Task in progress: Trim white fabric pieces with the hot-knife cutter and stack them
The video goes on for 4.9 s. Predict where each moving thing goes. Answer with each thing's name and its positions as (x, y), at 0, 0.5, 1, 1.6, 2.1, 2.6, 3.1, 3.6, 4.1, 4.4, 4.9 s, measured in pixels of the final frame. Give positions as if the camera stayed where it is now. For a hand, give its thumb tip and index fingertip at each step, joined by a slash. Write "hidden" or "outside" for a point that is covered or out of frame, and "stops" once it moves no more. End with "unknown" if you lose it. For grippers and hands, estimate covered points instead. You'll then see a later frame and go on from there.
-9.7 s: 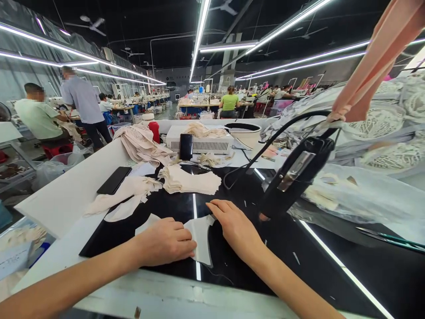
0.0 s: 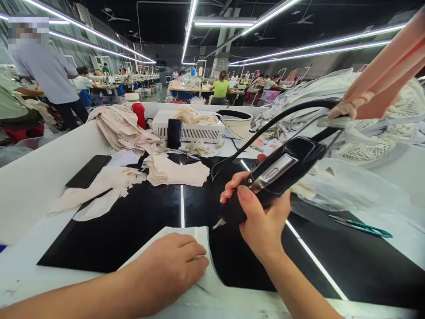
black hot-knife cutter: (271, 179) (264, 178) (255, 174) (254, 176) (253, 177) (254, 176) (260, 173) (254, 176) (250, 177) (249, 177) (242, 177)
white fabric piece: (189, 257) (191, 264) (191, 266) (189, 267) stops
left hand: (198, 264)/(200, 268) (197, 251)/(199, 257) (199, 253)/(197, 260) (199, 250)/(198, 255) (196, 250)/(204, 246) (195, 248)/(202, 247) (198, 253)/(201, 246) (198, 251)/(202, 247) stops
right hand: (233, 181)/(250, 177) (233, 180)/(247, 162) (227, 178)/(234, 164) (227, 183)/(234, 168) (225, 184)/(232, 167) (225, 183)/(234, 169) (231, 180)/(236, 174) (225, 183)/(233, 167) (220, 183)/(230, 169) (218, 183)/(229, 170) (213, 184)/(223, 170)

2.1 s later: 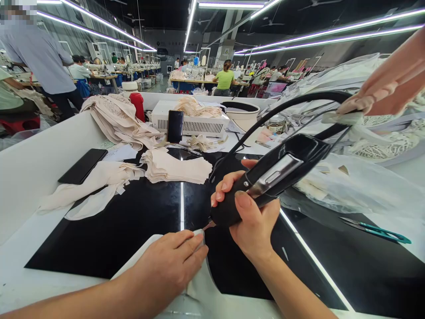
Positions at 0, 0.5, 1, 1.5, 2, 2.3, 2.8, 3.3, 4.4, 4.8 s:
black hot-knife cutter: (269, 179) (270, 179) (278, 176) (270, 178) (265, 180) (263, 179) (255, 179) (252, 180) (303, 201) (306, 200)
white fabric piece: (188, 272) (187, 271) (186, 270) (187, 271) (187, 272) (187, 271) (186, 271) (186, 271) (156, 233) (155, 233)
left hand: (197, 254)/(205, 248) (195, 251)/(203, 249) (199, 256)/(201, 248) (199, 254)/(203, 249) (198, 253)/(203, 248) (196, 253)/(203, 250) (196, 252)/(202, 249) (194, 255)/(201, 248) (205, 265)/(203, 250) (205, 263)/(201, 249)
right hand: (234, 188)/(241, 165) (234, 186)/(243, 169) (241, 182)/(246, 175) (234, 186)/(243, 166) (228, 186)/(239, 168) (226, 186)/(237, 169) (220, 187)/(231, 169) (215, 184)/(229, 169) (255, 206)/(265, 184) (256, 206)/(265, 184)

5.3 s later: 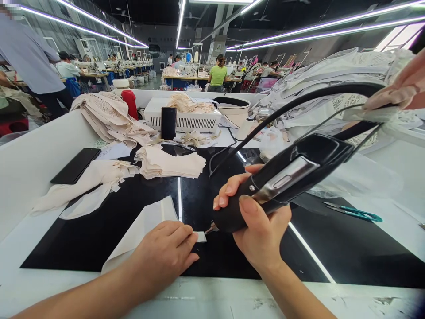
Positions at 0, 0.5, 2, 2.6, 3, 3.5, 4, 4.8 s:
black hot-knife cutter: (282, 181) (281, 181) (282, 183) (289, 184) (269, 173) (245, 171) (257, 173) (251, 183)
white fabric piece: (152, 226) (152, 228) (153, 224) (159, 219) stops
left hand: (201, 251)/(196, 239) (201, 252)/(197, 240) (197, 246)/(196, 236) (186, 236)/(188, 241) (187, 237)/(186, 246) (188, 240)/(185, 249) (187, 239)/(184, 250) (183, 238)/(185, 248)
right hand: (238, 189)/(247, 171) (237, 190)/(247, 171) (235, 189)/(247, 173) (244, 195)/(254, 174) (231, 178)/(244, 162) (208, 177)/(224, 163) (221, 177)/(238, 161) (216, 188)/(229, 170)

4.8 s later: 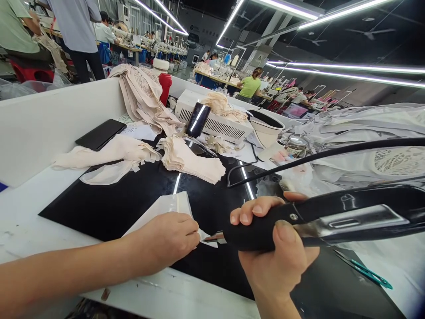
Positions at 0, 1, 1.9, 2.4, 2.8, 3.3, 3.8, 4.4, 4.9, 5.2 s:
black hot-knife cutter: (322, 220) (344, 221) (314, 210) (304, 206) (291, 203) (292, 208) (293, 212) (295, 213) (312, 218) (326, 223)
white fabric piece: (169, 214) (177, 213) (175, 238) (166, 234) (164, 234) (163, 234) (161, 234) (162, 235) (167, 235) (174, 231)
left hand: (188, 237)/(187, 247) (188, 224)/(189, 232) (196, 236)/(207, 228) (186, 240)/(197, 227) (185, 239)/(193, 227) (185, 241)/(195, 228) (185, 239)/(204, 226) (186, 240)/(197, 228) (171, 229)/(177, 238) (170, 217)/(180, 232)
right hand: (273, 210)/(285, 194) (286, 208)/(300, 197) (276, 199)/(281, 197) (269, 196)/(273, 195) (260, 196)/(265, 193) (255, 201)/(262, 197) (249, 208)/(258, 198) (252, 204)/(264, 198) (258, 210)/(274, 208) (268, 216)/(279, 214)

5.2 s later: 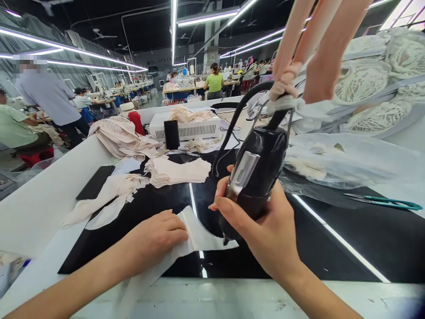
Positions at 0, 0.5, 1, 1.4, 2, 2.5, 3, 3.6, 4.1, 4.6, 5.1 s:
black hot-knife cutter: (253, 181) (275, 184) (275, 199) (232, 173) (211, 160) (220, 164) (222, 166) (239, 171) (233, 176) (248, 180) (284, 191)
white fabric piece: (181, 244) (180, 247) (178, 261) (180, 261) (180, 261) (181, 262) (178, 261) (182, 261) (181, 261) (181, 261) (173, 243)
left hand: (173, 231)/(186, 243) (186, 217)/(193, 223) (183, 228)/(190, 232) (183, 232)/(192, 231) (184, 232)/(192, 232) (181, 232)/(191, 234) (181, 231)/(191, 234) (188, 244)/(195, 248) (187, 247)/(197, 248) (185, 246)/(196, 248) (203, 254)/(206, 258)
right hand: (211, 194)/(231, 189) (231, 196)/(242, 177) (237, 208)/(245, 186) (207, 176)/(222, 162) (188, 171)/(200, 159) (195, 173)/(207, 160) (195, 176)/(209, 164) (206, 181)/(218, 168) (202, 184)/(215, 173) (211, 188)/(226, 175) (235, 201)/(250, 184)

